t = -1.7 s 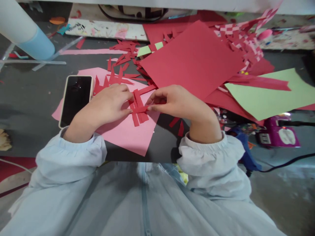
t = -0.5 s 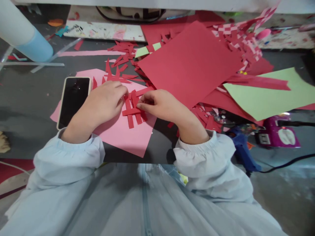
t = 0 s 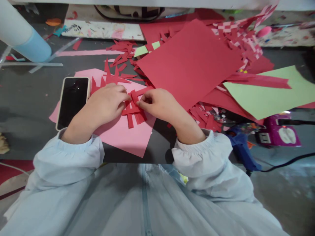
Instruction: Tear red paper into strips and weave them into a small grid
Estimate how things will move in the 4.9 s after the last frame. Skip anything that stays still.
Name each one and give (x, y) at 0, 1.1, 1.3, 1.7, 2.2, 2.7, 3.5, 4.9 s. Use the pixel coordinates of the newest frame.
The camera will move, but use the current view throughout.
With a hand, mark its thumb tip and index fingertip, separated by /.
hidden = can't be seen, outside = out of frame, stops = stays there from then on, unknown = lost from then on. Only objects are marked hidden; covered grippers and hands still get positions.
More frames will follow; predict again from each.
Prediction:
red paper strip: (133, 111) (135, 110) (137, 110) (137, 110) (137, 110) (137, 107) (138, 106) (137, 111)
left hand: (123, 101)/(126, 105) (116, 107)/(120, 114) (115, 110)/(123, 119) (115, 111)/(121, 118) (121, 108)/(124, 115) (128, 110)/(125, 110) (128, 109)/(126, 114) (129, 108)/(124, 115)
right hand: (139, 103)/(147, 110) (147, 104)/(146, 102) (147, 104)/(146, 102) (148, 105)/(146, 102) (146, 104)/(146, 101) (143, 103)/(146, 100) (139, 98)/(144, 94) (139, 118)/(137, 113)

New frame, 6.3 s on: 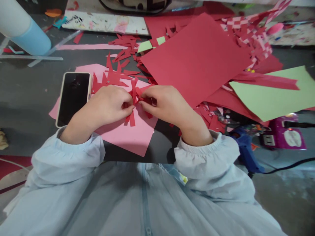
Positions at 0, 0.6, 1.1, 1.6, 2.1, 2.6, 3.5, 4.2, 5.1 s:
woven red paper grid: (136, 102) (140, 103) (139, 103) (140, 103) (141, 103) (140, 102) (141, 104) stops
left hand: (131, 106)/(125, 112) (136, 109)/(126, 109) (133, 107)/(127, 109) (137, 101)/(127, 108) (134, 106)/(127, 112) (130, 107)/(126, 112) (132, 109)/(135, 110) (130, 107)/(129, 111) (128, 112)/(130, 116)
right hand: (142, 103)/(143, 107) (142, 98)/(143, 101) (135, 100)/(136, 102) (147, 107)/(137, 99) (149, 95)/(140, 96) (150, 99)/(144, 96) (158, 88)/(151, 88) (144, 105)/(149, 105) (151, 101)/(147, 97)

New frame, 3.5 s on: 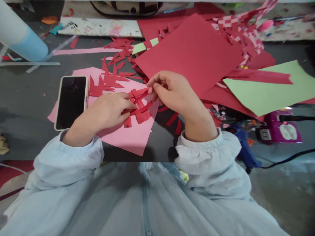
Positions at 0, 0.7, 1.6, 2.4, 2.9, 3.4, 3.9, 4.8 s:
left hand: (129, 110)/(133, 111) (126, 108)/(127, 112) (125, 113)/(128, 117) (125, 113)/(128, 117) (125, 112)/(129, 117) (126, 112)/(127, 117) (128, 111)/(125, 118) (127, 113)/(123, 118)
right hand: (153, 88)/(147, 89) (141, 106)/(145, 105) (147, 102)/(143, 98) (144, 107)/(144, 103) (143, 110)/(139, 106) (151, 111)/(146, 106) (153, 106)/(147, 101) (154, 114)/(154, 116)

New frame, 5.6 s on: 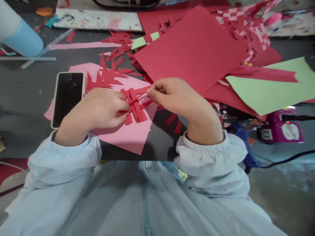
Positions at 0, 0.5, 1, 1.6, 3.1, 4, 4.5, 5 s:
red paper strip: (142, 106) (137, 105) (135, 103) (135, 105) (135, 100) (134, 93) (138, 97) (139, 97)
left hand: (125, 111)/(119, 117) (118, 111)/(109, 117) (124, 116)/(112, 117) (119, 114)/(113, 116) (130, 105)/(122, 112) (128, 106)/(121, 112) (131, 108)/(123, 112) (134, 110)/(126, 111)
right hand: (148, 93)/(152, 101) (146, 94)/(149, 94) (146, 90)/(144, 90) (150, 96)/(147, 96) (142, 104)/(133, 106) (141, 115)/(139, 110) (138, 111)/(139, 110) (137, 115)/(139, 112)

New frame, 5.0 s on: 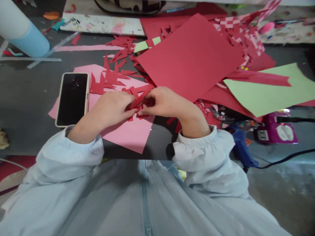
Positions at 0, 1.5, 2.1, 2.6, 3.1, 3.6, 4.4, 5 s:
red paper strip: (141, 98) (139, 99) (139, 103) (141, 102) (140, 103) (139, 104) stops
left hand: (135, 110)/(128, 111) (129, 109)/(124, 117) (129, 108)/(128, 107) (133, 103)/(126, 106) (132, 103)/(129, 103) (127, 116)/(141, 114) (121, 118)/(134, 116) (126, 119)/(138, 116)
right hand: (138, 114)/(141, 112) (141, 98)/(141, 103) (138, 104)/(142, 108) (144, 95)/(146, 101) (146, 97)/(154, 103) (149, 99)/(154, 104) (150, 103)/(152, 108) (147, 101)/(157, 107)

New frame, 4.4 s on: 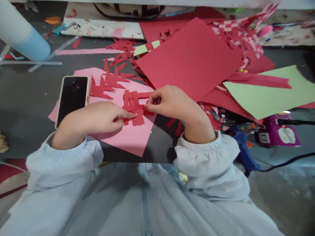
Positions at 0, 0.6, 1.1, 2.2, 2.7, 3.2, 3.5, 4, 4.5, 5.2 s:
woven red paper grid: (133, 107) (133, 107) (133, 107) (133, 107) (132, 107) (132, 107) (132, 107) (132, 107) (131, 103) (122, 90)
red paper strip: (139, 108) (139, 108) (139, 110) (138, 110) (137, 111) (137, 110) (137, 110) (137, 103) (137, 99) (132, 90)
left hand: (121, 121)/(134, 118) (126, 122)/(139, 118) (123, 121)/(136, 121) (122, 123)/(134, 121) (115, 112)/(118, 116) unknown
right hand: (150, 106)/(152, 111) (147, 104)/(157, 109) (147, 107)/(152, 111) (147, 110)/(151, 104) (150, 110)/(151, 107) (146, 111)/(148, 112) (143, 108)/(148, 114) (148, 102)/(149, 108) (147, 98)/(148, 105) (144, 87)/(145, 91)

